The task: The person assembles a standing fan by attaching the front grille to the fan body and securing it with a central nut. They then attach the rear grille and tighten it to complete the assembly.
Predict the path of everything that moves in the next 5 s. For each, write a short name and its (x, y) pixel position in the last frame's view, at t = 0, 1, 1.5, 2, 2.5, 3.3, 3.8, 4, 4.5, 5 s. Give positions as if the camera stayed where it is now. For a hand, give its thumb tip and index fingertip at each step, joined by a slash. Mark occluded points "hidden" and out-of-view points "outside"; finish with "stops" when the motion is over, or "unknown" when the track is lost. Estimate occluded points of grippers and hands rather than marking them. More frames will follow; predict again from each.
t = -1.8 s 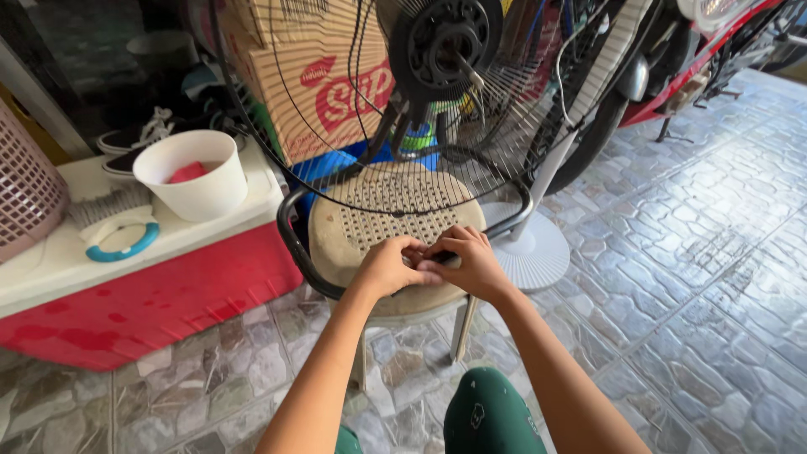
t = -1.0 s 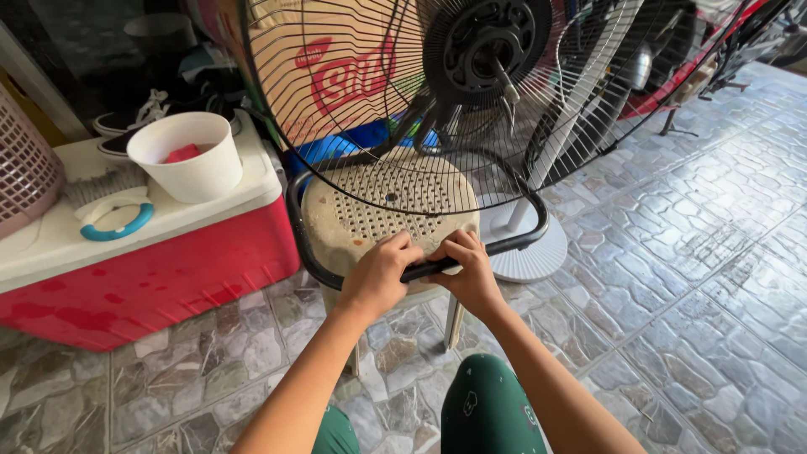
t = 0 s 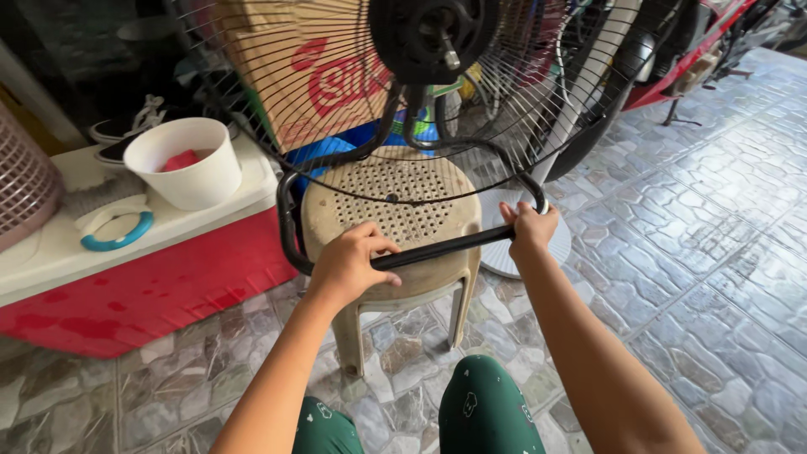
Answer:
black fan body with rear grille and tubular stand: (426, 69) (390, 64) (385, 70) (370, 46) (364, 39) (371, 58) outside stops
left hand: (399, 285)/(395, 253) (384, 279)/(376, 247) (384, 278)/(369, 252) (350, 142)/(348, 120) (332, 36)/outside (345, 33)/outside (349, 3)/outside (357, 50)/(352, 37) outside outside
right hand: (522, 204)/(540, 201) (494, 195)/(511, 186) (490, 200)/(524, 183) (388, 127)/(422, 69) (364, 67)/outside (383, 77)/outside (363, 75)/outside (335, 62)/outside outside unknown

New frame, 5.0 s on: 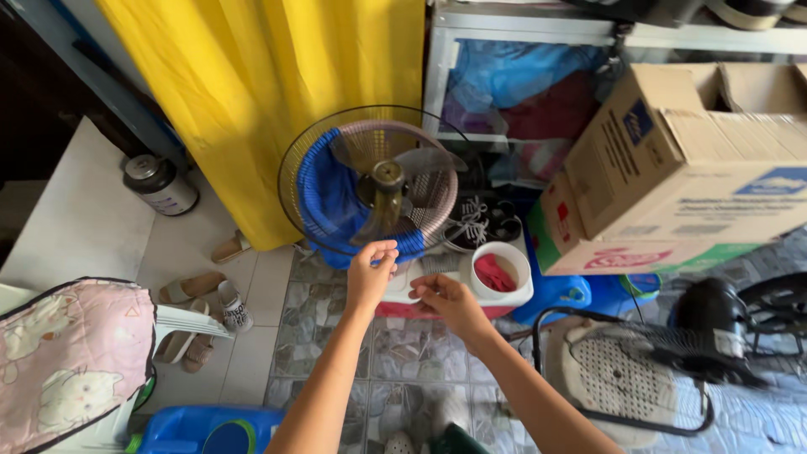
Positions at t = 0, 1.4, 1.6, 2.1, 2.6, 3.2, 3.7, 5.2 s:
black fan body with rear grille and tubular stand: (694, 351) (694, 351) (694, 351) (694, 351) (694, 351) (694, 351) (701, 374) (703, 369)
translucent gray fan blade: (387, 180) (470, 202) (522, 263) (689, 441) outside outside (694, 453) (696, 442)
left hand: (393, 253)/(394, 244) (445, 197)/(453, 196) (502, 265)/(504, 259) outside/(678, 429) outside (773, 346)/(760, 326) (793, 436)/outside (784, 415)/(794, 366)
right hand: (420, 287)/(413, 284) (452, 276)/(460, 269) (497, 311)/(542, 287) outside outside outside (674, 449)/outside outside

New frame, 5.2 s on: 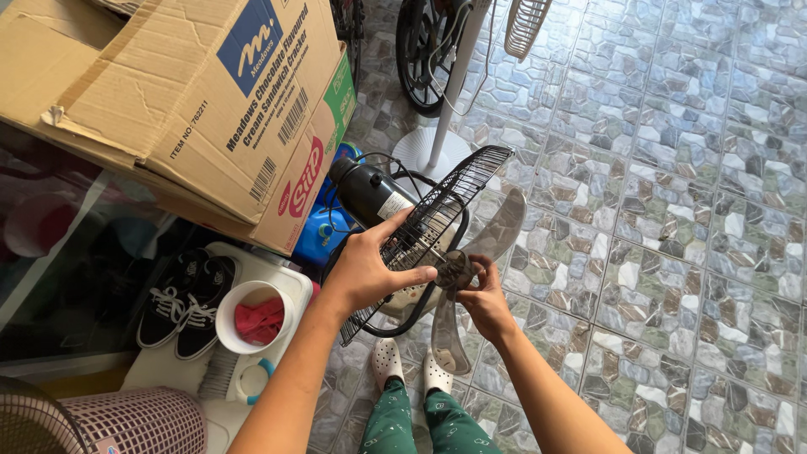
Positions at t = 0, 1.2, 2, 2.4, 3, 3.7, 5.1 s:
black fan body with rear grille and tubular stand: (403, 224) (407, 226) (389, 236) (389, 236) (389, 236) (389, 236) (409, 216)
translucent gray fan blade: (454, 269) (443, 259) (435, 251) stops
small gray blade nut: outside outside outside outside outside outside (454, 261)
left hand: (432, 278)/(407, 210) (435, 286)/(416, 217) (361, 279)/(331, 238) (152, 424)/(157, 397) outside outside/(119, 447) (439, 279)/(406, 216)
right hand: (456, 296)/(470, 255) (434, 278)/(454, 243) (429, 257)/(444, 242) (154, 437)/(143, 429) outside outside/(134, 453) (456, 268)/(460, 255)

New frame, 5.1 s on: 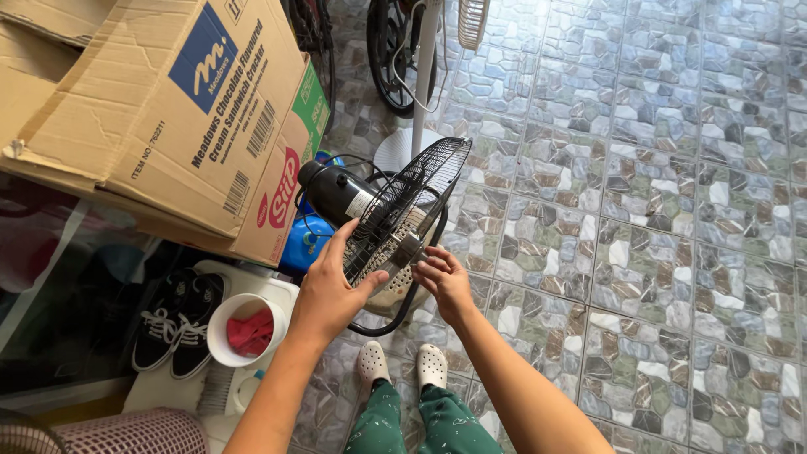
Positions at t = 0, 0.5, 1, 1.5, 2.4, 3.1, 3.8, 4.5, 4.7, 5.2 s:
left hand: (388, 274)/(352, 218) (386, 278)/(354, 218) (385, 278)/(355, 218) (386, 276)/(354, 215) (387, 277)/(356, 216) (389, 271)/(353, 218) (387, 271)/(353, 221) (384, 274)/(347, 221) (376, 291)/(323, 222) outside
right hand: (423, 263)/(427, 250) (424, 262)/(429, 248) (442, 247)/(441, 238) (450, 247)/(434, 249) (441, 248)/(425, 261) (426, 245)/(414, 260) (420, 254)/(420, 258) (421, 257)/(419, 260) (396, 292)/(394, 295) (178, 445)/(183, 439)

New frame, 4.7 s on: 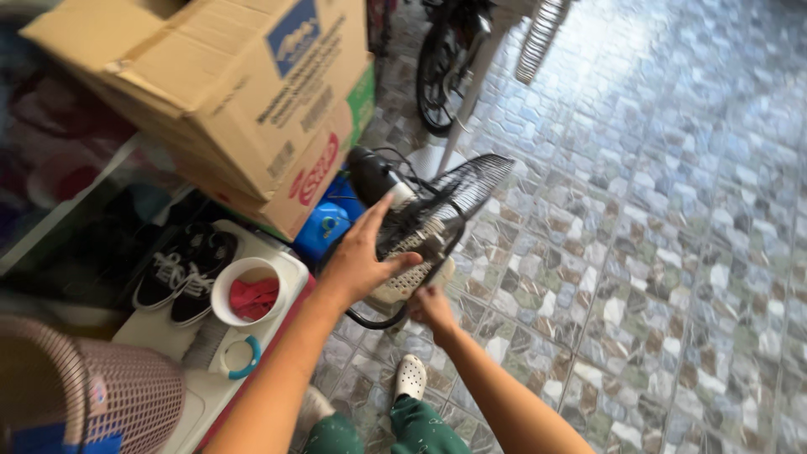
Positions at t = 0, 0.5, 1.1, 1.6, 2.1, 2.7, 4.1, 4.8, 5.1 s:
round wire front grille with black KTS badge: (25, 385) (25, 385) outside outside outside outside outside outside outside
left hand: (423, 262)/(386, 191) (130, 378)/(117, 358) outside outside outside outside outside outside outside
right hand: (416, 283)/(413, 286) (202, 363)/(204, 361) (143, 373)/(149, 367) (270, 355)/(259, 339) (335, 407)/(369, 363) outside outside outside outside

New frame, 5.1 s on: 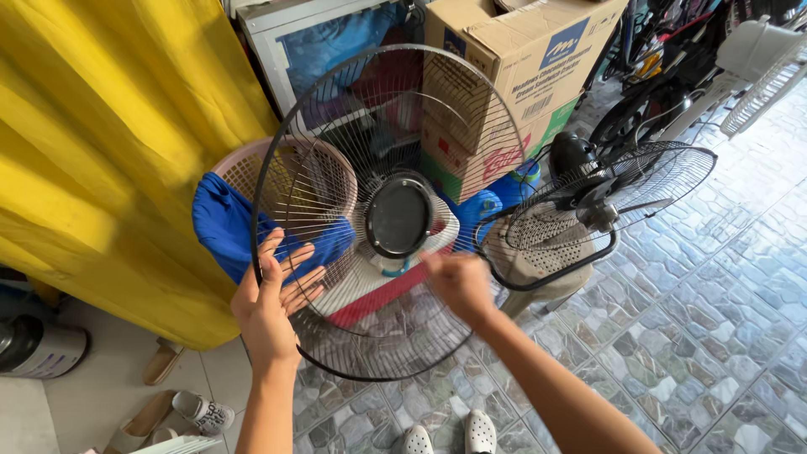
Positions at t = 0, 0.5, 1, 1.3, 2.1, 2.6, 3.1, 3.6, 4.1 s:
round wire front grille with black KTS badge: (400, 217) (400, 208) (444, 220) (446, 237) (443, 230) (405, 229) (483, 252) (632, 287) outside
left hand: (262, 251)/(279, 231) (266, 252)/(282, 229) (333, 278)/(330, 236) (369, 276)/(357, 239) (316, 239)/(327, 225) (324, 204)/(344, 196) (346, 267)/(367, 269) (425, 248)/(443, 265) (598, 283)/(611, 306)
right hand: (425, 258)/(429, 258) (425, 255)/(427, 244) (456, 259)/(455, 229) (436, 253)/(432, 240) (379, 258)/(417, 207) (449, 301)/(442, 287) (656, 318)/(629, 322) (758, 338)/outside outside

